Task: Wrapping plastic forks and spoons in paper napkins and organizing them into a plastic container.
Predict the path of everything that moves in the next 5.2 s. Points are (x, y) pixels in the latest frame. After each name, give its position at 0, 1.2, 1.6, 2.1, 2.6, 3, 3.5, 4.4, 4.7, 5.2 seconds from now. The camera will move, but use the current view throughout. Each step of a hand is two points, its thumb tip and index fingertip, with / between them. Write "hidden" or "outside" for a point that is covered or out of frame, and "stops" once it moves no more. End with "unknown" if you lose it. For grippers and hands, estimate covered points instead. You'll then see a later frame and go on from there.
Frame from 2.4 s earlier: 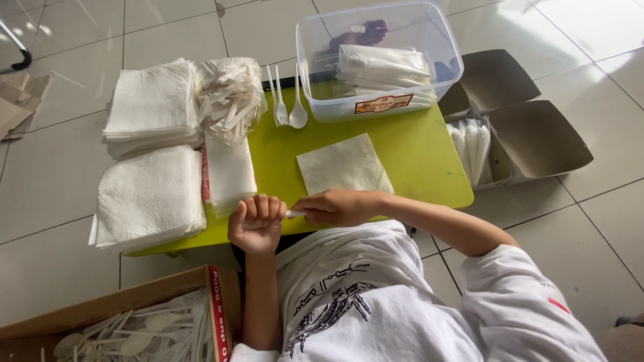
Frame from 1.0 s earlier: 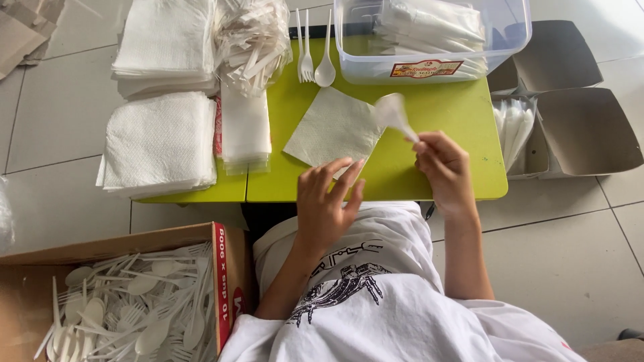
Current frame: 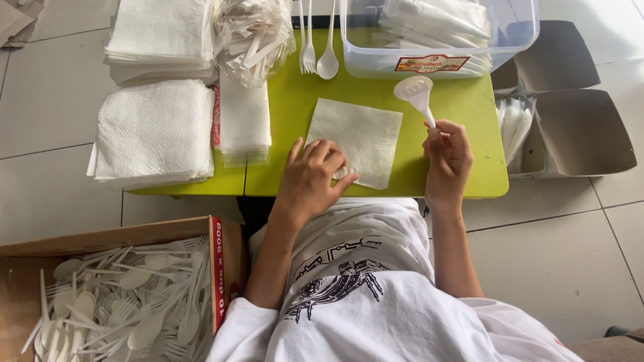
white plastic spoon and fork pair: (426, 111) (353, 173) (354, 164) (353, 160) (352, 161) (351, 163) (349, 170) (343, 172) (338, 172) (330, 172)
white paper napkin: (354, 141) (354, 129) (354, 129) (354, 129) (354, 129) (354, 129) (354, 129) (348, 129) (334, 127) (346, 130)
left hand: (354, 174)/(345, 163) (341, 175)/(344, 172) (340, 169)/(347, 163) (336, 166)/(339, 165) (334, 165)/(337, 166) (331, 168)/(335, 168) (319, 180)/(336, 172) (320, 180)/(333, 173) (317, 183)/(340, 173) (318, 183)/(338, 174)
right hand: (435, 128)/(427, 121) (373, 172)/(373, 162) (394, 163)/(386, 159) (406, 164)/(387, 156) (407, 164)/(387, 155) (403, 167)/(385, 160) (362, 200)/(376, 165) (354, 169)/(354, 164) (347, 154)/(342, 142) (358, 173)/(359, 173)

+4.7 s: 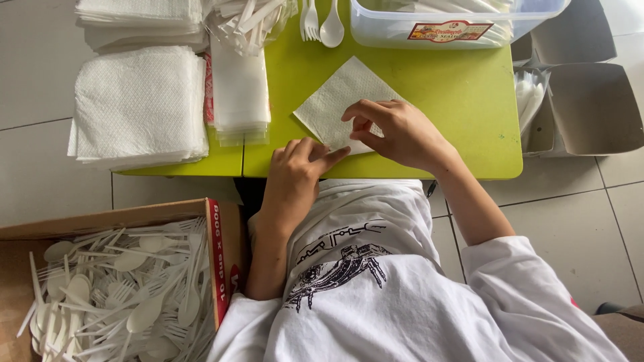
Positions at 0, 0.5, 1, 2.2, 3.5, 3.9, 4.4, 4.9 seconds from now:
white plastic spoon and fork pair: (343, 153) (334, 153) (326, 152) (336, 142) hidden hidden hidden (354, 139)
white paper napkin: (344, 105) (358, 109) (355, 107) (358, 106) (362, 118) (370, 125) (371, 125) (365, 130)
left hand: (321, 165)/(346, 154) (321, 165)/(343, 155) (322, 176)/(335, 151) (330, 159)/(317, 129) (309, 144)/(312, 122) (307, 135)/(313, 123) (314, 154)/(313, 125) (304, 154)/(314, 143)
right hand: (354, 134)/(349, 121) (366, 155)/(367, 155) (361, 157)/(359, 147) (372, 136)/(366, 132) (404, 146)/(392, 142) (408, 144)/(398, 135) (408, 138)/(402, 133) (408, 139)/(402, 132)

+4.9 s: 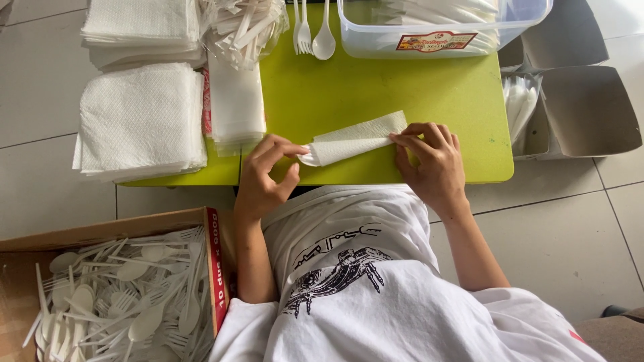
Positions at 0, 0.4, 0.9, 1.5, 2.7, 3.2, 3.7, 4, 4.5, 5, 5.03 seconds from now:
white plastic spoon and fork pair: (347, 149) (347, 144) (343, 145) (344, 140) (348, 156) (342, 161) (339, 146) (338, 145) (339, 153) (330, 156) (329, 156)
white paper napkin: (354, 141) (356, 136) (348, 142) (347, 139) (351, 157) (342, 161) (337, 146) (337, 145) (339, 153) (330, 156) (329, 156)
left hand: (299, 164)/(308, 154) (300, 155)/(309, 145) (294, 148)/(301, 132) (297, 150)/(291, 124) (301, 160)/(301, 153) (292, 160)/(292, 155) (309, 168)/(292, 130) (321, 159)/(294, 121) (320, 167)/(295, 134) (317, 161)/(294, 141) (317, 160)/(294, 141)
right hand: (400, 148)/(394, 142) (401, 148)/(393, 140) (394, 148)/(392, 142) (392, 148)/(390, 137) (399, 149)/(391, 142) (391, 158)/(390, 146) (389, 152)/(386, 145) (389, 153)/(386, 146) (392, 162)/(387, 155) (379, 166)/(378, 157) (378, 165)/(377, 157)

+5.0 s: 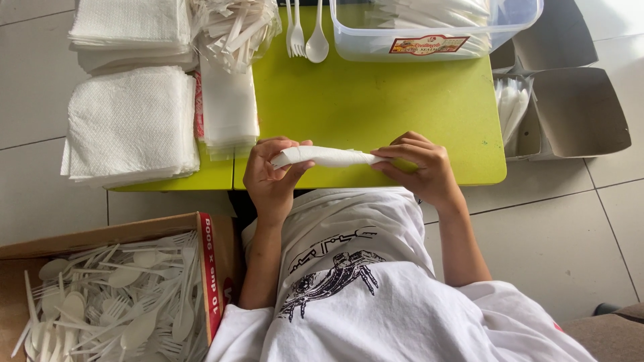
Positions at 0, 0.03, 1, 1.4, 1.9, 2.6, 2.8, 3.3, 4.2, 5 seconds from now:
white plastic spoon and fork pair: (325, 157) (325, 157) (315, 124) (326, 119) (315, 121) (309, 135) (320, 132) hidden hidden hidden
white paper napkin: (325, 157) (325, 157) (313, 121) (326, 118) (314, 120) (308, 134) (319, 132) (336, 135) (432, 61) (427, 55)
left hand: (312, 162)/(289, 142) (312, 161)/(289, 142) (336, 143)/(293, 105) (333, 148)/(313, 113) (336, 144)/(315, 107) (330, 135)/(308, 108) (320, 137)/(272, 103) (317, 152)/(321, 130) (388, 86)/(399, 73) (395, 102)/(404, 66)
right hand: (374, 166)/(374, 158) (373, 165)/(373, 158) (355, 162)/(345, 145) (359, 167)/(353, 153) (362, 172)/(350, 164) (365, 148)/(361, 143) (378, 143)/(370, 138) (392, 136)/(385, 130) (485, 65)/(478, 63) (485, 68)/(471, 54)

